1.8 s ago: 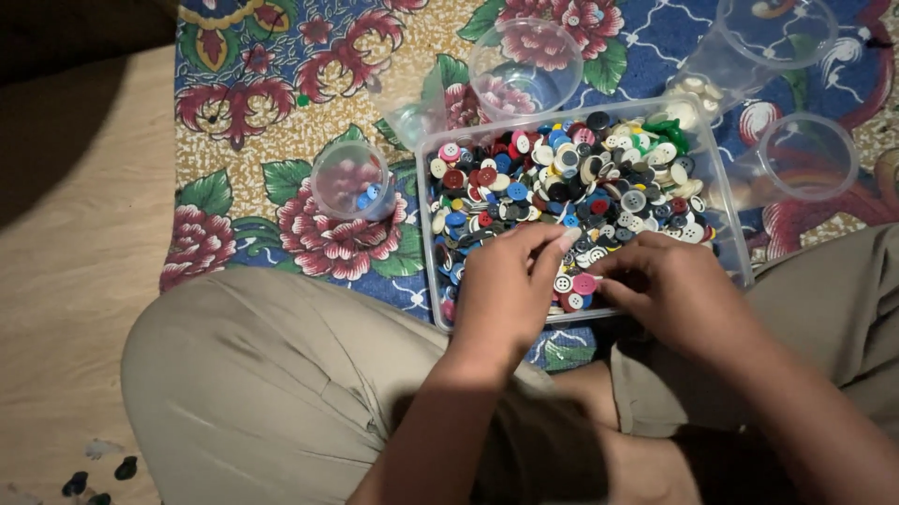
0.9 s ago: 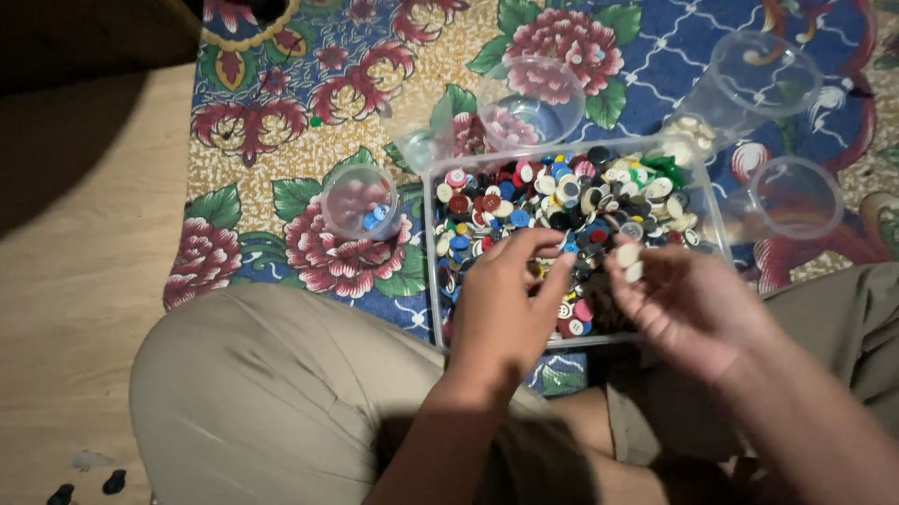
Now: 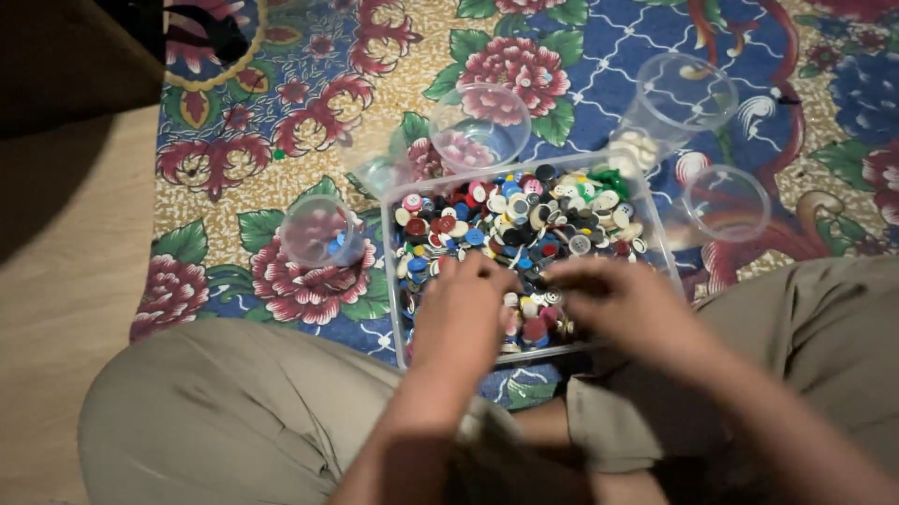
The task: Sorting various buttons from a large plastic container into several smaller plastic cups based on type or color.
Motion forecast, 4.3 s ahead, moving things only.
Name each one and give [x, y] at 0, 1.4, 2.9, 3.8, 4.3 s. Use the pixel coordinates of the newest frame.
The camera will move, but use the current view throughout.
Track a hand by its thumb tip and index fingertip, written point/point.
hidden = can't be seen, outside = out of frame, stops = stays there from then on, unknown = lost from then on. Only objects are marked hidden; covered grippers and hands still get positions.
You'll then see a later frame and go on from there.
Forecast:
blue button: hidden [483, 232] hidden [289, 216] [306, 216]
black button: hidden hidden hidden [305, 216] [325, 214]
left hand: [505, 314]/[513, 292] [476, 245]/[471, 235] [452, 213]/[457, 207] [294, 232]/[284, 217] [315, 228]/[313, 214]
right hand: [572, 314]/[552, 285] [562, 311]/[553, 293] [533, 265]/[528, 245] [475, 242]/[467, 236] [557, 210]/[550, 203]

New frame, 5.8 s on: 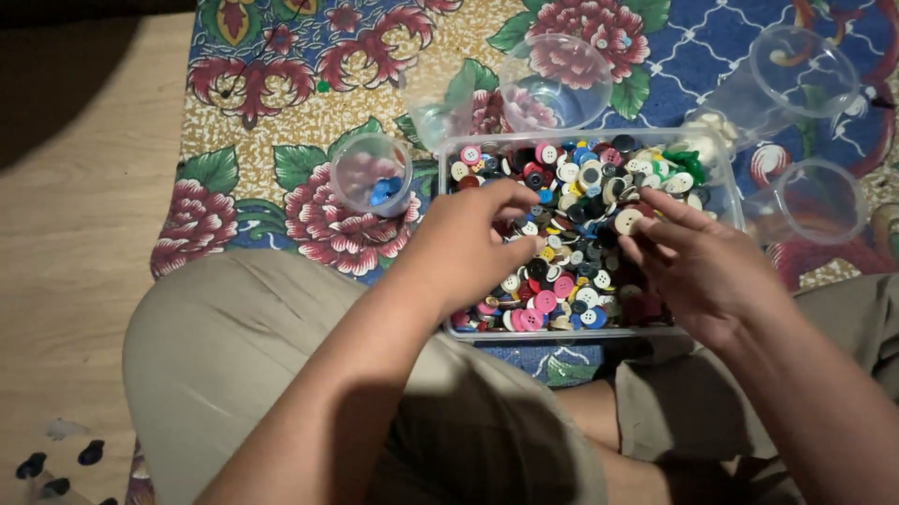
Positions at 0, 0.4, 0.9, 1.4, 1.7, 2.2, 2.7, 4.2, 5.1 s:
cream button: [628, 220] [638, 230] [698, 165] hidden hidden hidden hidden hidden hidden
left hand: [529, 248]/[530, 204] [506, 249]/[510, 210] [501, 275]/[510, 256] [506, 259]/[511, 254] [508, 250]/[508, 250] [518, 249]/[515, 225] [499, 271]/[518, 260] [547, 268]/[553, 243] [572, 291]/[566, 280]
right hand: [651, 223]/[640, 197] [651, 232]/[660, 184] [721, 169]/[715, 152] [823, 93]/[836, 58] [603, 266]/[591, 252] [663, 247]/[640, 222] [676, 251]/[669, 219] [773, 141]/[771, 121] [601, 291]/[609, 266]

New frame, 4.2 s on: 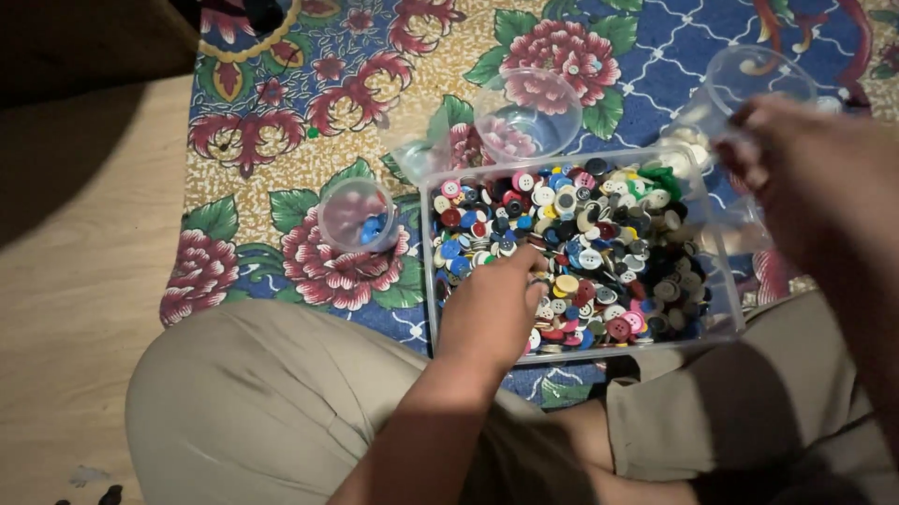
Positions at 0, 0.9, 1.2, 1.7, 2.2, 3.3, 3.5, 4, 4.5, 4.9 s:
dark red buttons: hidden [585, 296] [584, 293] [610, 285] [639, 275] hidden hidden [596, 295] hidden hidden
left hand: [533, 293]/[539, 268] [560, 315]/[555, 303] [568, 312]/[577, 302] [572, 312]/[577, 301] [571, 309]/[573, 287] [577, 308]/[574, 303] [592, 318]/[588, 300] [581, 316]/[577, 296] [588, 334]/[594, 299] [570, 313]/[572, 297]
right hand: [747, 151]/[743, 132] [594, 311]/[601, 285] [604, 307]/[601, 295] [583, 324]/[595, 307] [657, 279]/[638, 253] [617, 333]/[624, 324] [615, 330]/[613, 306] [599, 305]/[598, 304] [665, 274]/[638, 253] [793, 237]/[767, 215]

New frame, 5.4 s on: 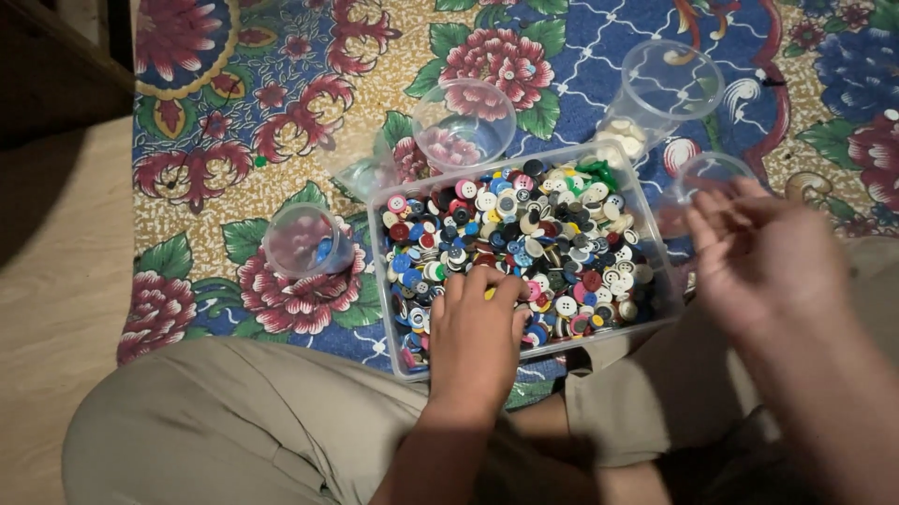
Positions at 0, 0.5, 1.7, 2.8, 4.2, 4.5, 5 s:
bunch of cream buttons: hidden hidden hidden [591, 253] [629, 252] [630, 250] [627, 242]
left hand: [520, 315]/[520, 296] [478, 293]/[494, 278] [475, 276]/[473, 224] [544, 250]/[547, 232] [493, 294]/[487, 265] stops
right hand: [749, 206]/[739, 178] [533, 320]/[518, 269] [624, 230]/[630, 212] [625, 228]/[606, 222] [635, 239]/[611, 215] [639, 221]/[638, 218] [643, 225]/[621, 211]

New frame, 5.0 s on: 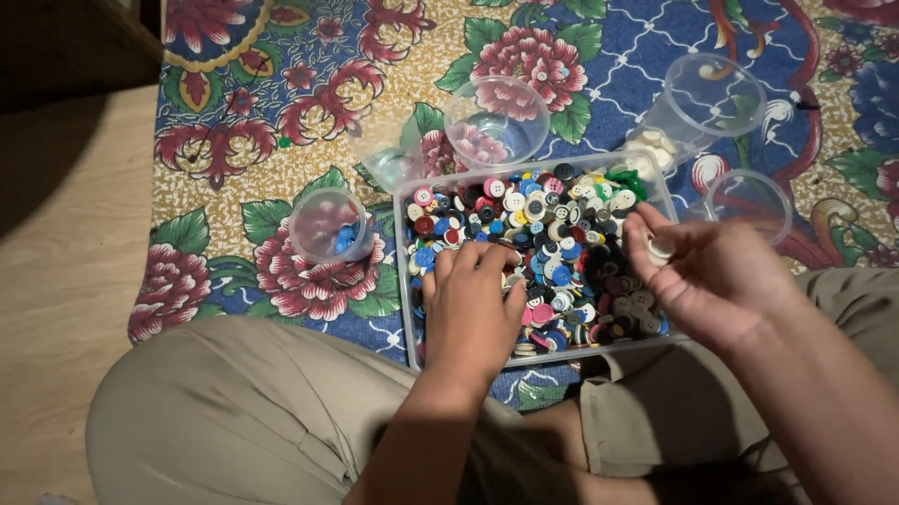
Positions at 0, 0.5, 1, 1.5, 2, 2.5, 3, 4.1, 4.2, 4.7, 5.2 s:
bunch of cream buttons: [657, 250] [733, 113] hidden hidden hidden hidden hidden hidden hidden hidden hidden
dark red button: hidden hidden hidden hidden hidden [631, 234] [627, 239] [612, 259] [608, 259] hidden hidden
left hand: [515, 289]/[513, 261] [520, 313]/[520, 269] [504, 295]/[512, 270] [527, 286]/[511, 299] [504, 316]/[505, 281] [503, 303]/[509, 272] [502, 303]/[509, 279] [576, 249]/[587, 240] [588, 253]/[597, 239] [552, 271]/[542, 245] [515, 290]/[510, 260]
right hand: [676, 234]/[653, 219] [808, 87]/[755, 92] [660, 233]/[638, 205] [559, 310]/[521, 276] [619, 274]/[580, 247] [630, 307]/[629, 270] [638, 262]/[623, 242] [622, 270]/[604, 250] [619, 272]/[602, 241] [690, 255]/[678, 239] [749, 231]/[754, 184]

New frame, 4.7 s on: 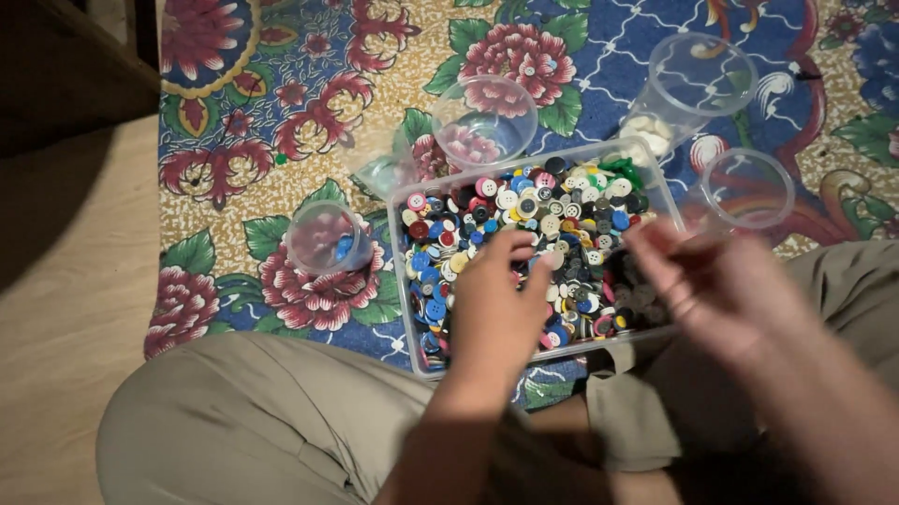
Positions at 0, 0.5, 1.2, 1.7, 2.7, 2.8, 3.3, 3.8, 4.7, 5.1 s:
blue button: hidden hidden hidden hidden [554, 290] [554, 282] [551, 281] [514, 278] hidden hidden
blue button: [620, 220] [620, 220] [620, 220] [617, 223] [611, 229] [606, 235] hidden hidden hidden hidden
left hand: [544, 267]/[533, 241] [509, 289]/[502, 259] [516, 311]/[513, 286] [525, 315]/[525, 287] [546, 297]/[546, 284] [544, 295]/[544, 282] [536, 291]/[537, 275] [511, 290]/[510, 275] [439, 270]/[435, 240] [462, 312]/[463, 289]
right hand: [684, 239]/[672, 224] [742, 211]/[745, 161] [605, 255]/[596, 222] [578, 290]/[593, 273] [624, 240]/[631, 235] [617, 254]/[615, 241] [574, 281]/[546, 263] [548, 295]/[530, 234] [527, 342]/[514, 320] [573, 319]/[566, 300]

